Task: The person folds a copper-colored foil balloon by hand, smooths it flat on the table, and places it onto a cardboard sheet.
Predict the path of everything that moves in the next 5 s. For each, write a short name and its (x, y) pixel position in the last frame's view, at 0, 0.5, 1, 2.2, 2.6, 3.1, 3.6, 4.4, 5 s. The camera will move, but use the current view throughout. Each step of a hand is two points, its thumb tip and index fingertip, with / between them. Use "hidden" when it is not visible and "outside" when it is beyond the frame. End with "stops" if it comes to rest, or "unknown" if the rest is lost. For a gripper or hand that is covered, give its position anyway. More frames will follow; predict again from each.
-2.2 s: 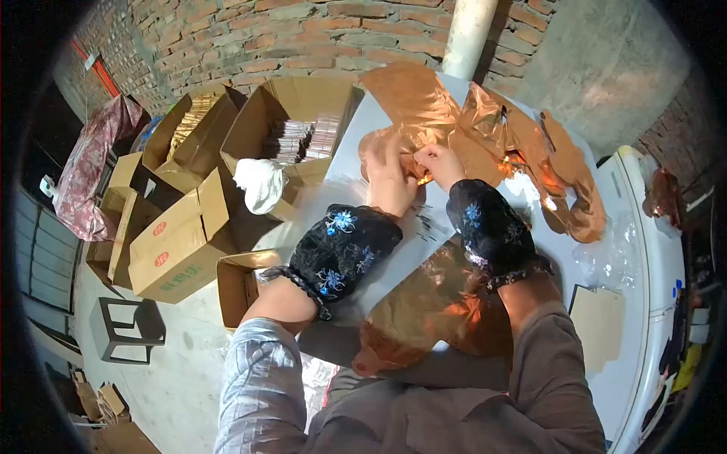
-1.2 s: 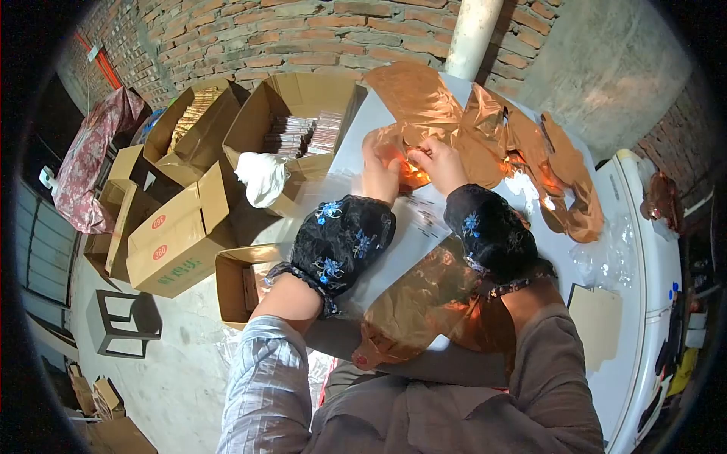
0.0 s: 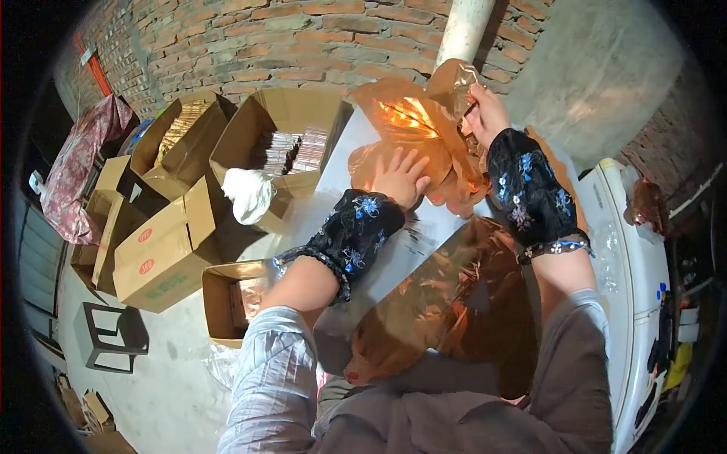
copper foil balloon, Y-shaped: (437, 113) (447, 73) (525, 60) (475, 328) (462, 332) (459, 328) (456, 328) (437, 359) (449, 359)
left hand: (428, 182)/(426, 159) (436, 188)/(431, 168) (436, 188)/(430, 170) (465, 278)/(462, 277) (460, 250)/(454, 248) (479, 240)/(470, 238) (413, 274)/(408, 269) (359, 389)/(363, 385) (384, 389)/(385, 394)
right hand: (471, 84)/(467, 84) (509, 34)/(505, 31) outside (437, 412)/(437, 400) (422, 419)/(419, 407) (421, 402)/(420, 396) (420, 382)/(423, 375) (498, 407)/(496, 397) (456, 405)/(441, 408)

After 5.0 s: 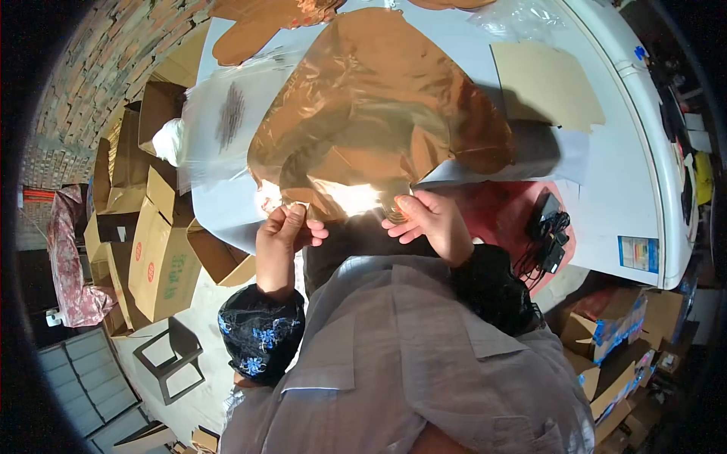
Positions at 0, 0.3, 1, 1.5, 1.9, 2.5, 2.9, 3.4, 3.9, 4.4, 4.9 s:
copper foil balloon, Y-shaped: (363, 142) (354, 147) (355, 134) (351, 127) (362, 115) (354, 126) (365, 116) (353, 135) (360, 134) (361, 143) (345, 135)
copper foil balloon, Y-shaped: hidden hidden hidden (365, 166) (370, 161) outside outside outside (271, 9) stops
left hand: (297, 203)/(309, 213) (295, 204)/(305, 212) (335, 215)/(310, 192) (344, 183)/(339, 177) (336, 167)/(328, 164) outside outside (243, 19)/(251, 6) (235, 56)/(235, 29) (266, 228)/(281, 227) (299, 199)/(315, 203)
right hand: (402, 195)/(394, 211) (405, 187)/(391, 208) (398, 185)/(392, 205) (409, 176)/(388, 196) (406, 184)/(397, 199) (426, 190)/(423, 210) (430, 193)/(428, 212) (427, 196)/(418, 204) (403, 189)/(395, 209) (401, 177)/(391, 195) (386, 176)/(375, 187)

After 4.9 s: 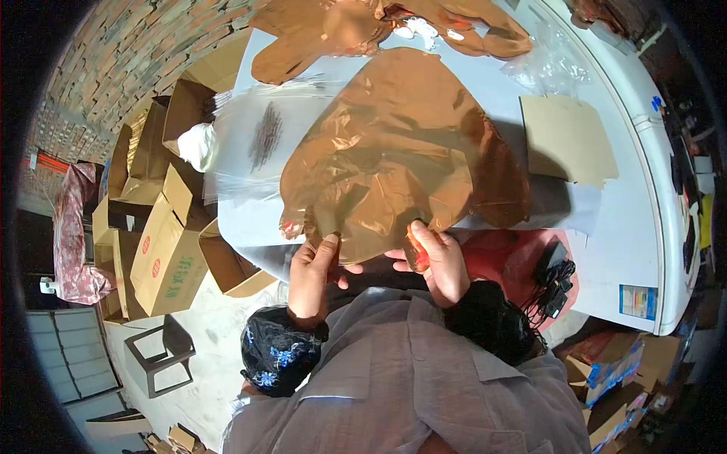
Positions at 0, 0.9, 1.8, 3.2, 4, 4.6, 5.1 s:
copper foil balloon, Y-shaped: (381, 176) (365, 176) (366, 170) (383, 162) (371, 160) (360, 156) (360, 160)
left hand: (332, 233)/(345, 238) (257, 215)/(253, 203) (271, 216)/(265, 198) (313, 218)/(299, 202) (283, 193)/(277, 173) (272, 208)/(266, 185) (276, 190)/(329, 202)
right hand: (415, 222)/(403, 229) (415, 223)/(402, 231) (437, 203)/(415, 204) (418, 214)/(397, 221) (398, 211)/(379, 218) (424, 205)/(405, 205) (445, 202)/(423, 201)

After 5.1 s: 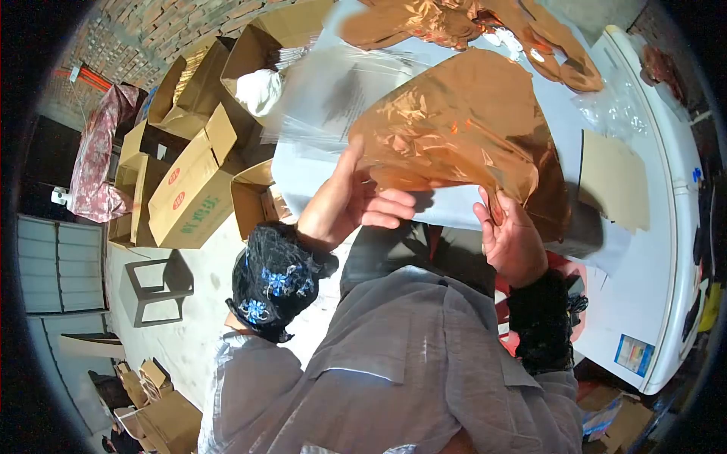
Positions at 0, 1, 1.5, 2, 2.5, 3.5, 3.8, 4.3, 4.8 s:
copper foil balloon, Y-shaped: (443, 136) (444, 163) (458, 161) (457, 158) (458, 154) (452, 156) (437, 149) (445, 149) (445, 146)
copper foil balloon, A-shaped: (528, 136) (528, 136) (528, 136) (540, 155) (541, 156) (543, 157) (526, 144) (536, 149) (537, 153)
left hand: (358, 139)/(402, 168) (385, 163)/(394, 174) (401, 168)/(399, 166) (382, 163)/(380, 158) (382, 158)/(377, 158) (341, 156)/(333, 134) (333, 164)/(324, 156) (339, 166)/(331, 159) (339, 165)/(332, 158)
right hand: (507, 198)/(486, 193) (484, 220)/(470, 227) (486, 216)/(466, 220) (472, 210)/(455, 214) (478, 201)/(457, 205) (484, 220)/(458, 229) (460, 211)/(444, 218) (454, 205)/(433, 211) (454, 207)/(426, 216)

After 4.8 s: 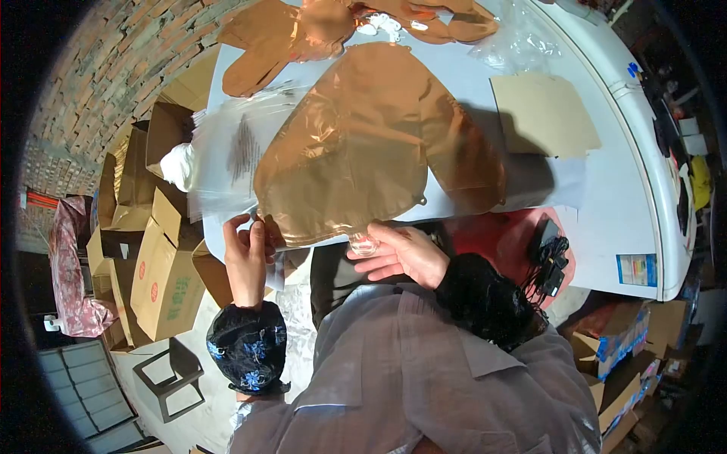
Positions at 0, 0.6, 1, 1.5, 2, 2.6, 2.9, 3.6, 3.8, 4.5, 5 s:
copper foil balloon, Y-shaped: (346, 165) (346, 160) (346, 163) (367, 152) (374, 142) (374, 140) (372, 139) (372, 151) stops
left hand: (258, 224)/(250, 219) (258, 224)/(251, 218) (259, 223)/(252, 218) (316, 86)/(319, 80) (345, 72)/(343, 61) (348, 71)/(345, 58) (339, 74)/(337, 56) (332, 83)/(332, 71) (336, 83)/(332, 73) (335, 84)/(332, 75) (336, 86)/(336, 80)
right hand: (374, 223)/(356, 239) (373, 221)/(355, 234) (375, 220)/(357, 234) (431, 98)/(430, 88) (418, 84)/(418, 77) (415, 80)/(416, 79) (422, 85)/(420, 81) (425, 222)/(422, 195) (423, 220)/(421, 194) (420, 209)/(417, 191) (416, 206)/(417, 191)

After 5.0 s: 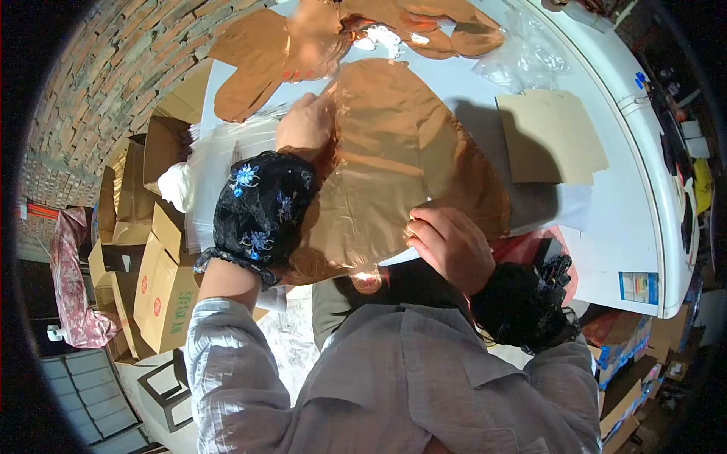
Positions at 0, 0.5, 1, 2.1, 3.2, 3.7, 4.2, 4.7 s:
copper foil balloon, Y-shaped: (366, 182) (367, 181) (367, 179) (373, 163) (373, 160) (372, 164) (375, 165) (359, 175)
copper foil balloon, B-shaped: (443, 25) (443, 25) (443, 25) (443, 14) outside outside outside outside
left hand: (329, 111)/(330, 103) (327, 116)/(336, 104) (332, 111)/(332, 100) (322, 116)/(324, 94) (321, 113)/(324, 91) (322, 115)/(326, 91) (323, 109)/(325, 88) (301, 99)/(306, 89)
right hand: (415, 243)/(416, 230) (416, 243)/(416, 230) (417, 244)/(417, 229) (468, 43)/(471, 42) outside unknown

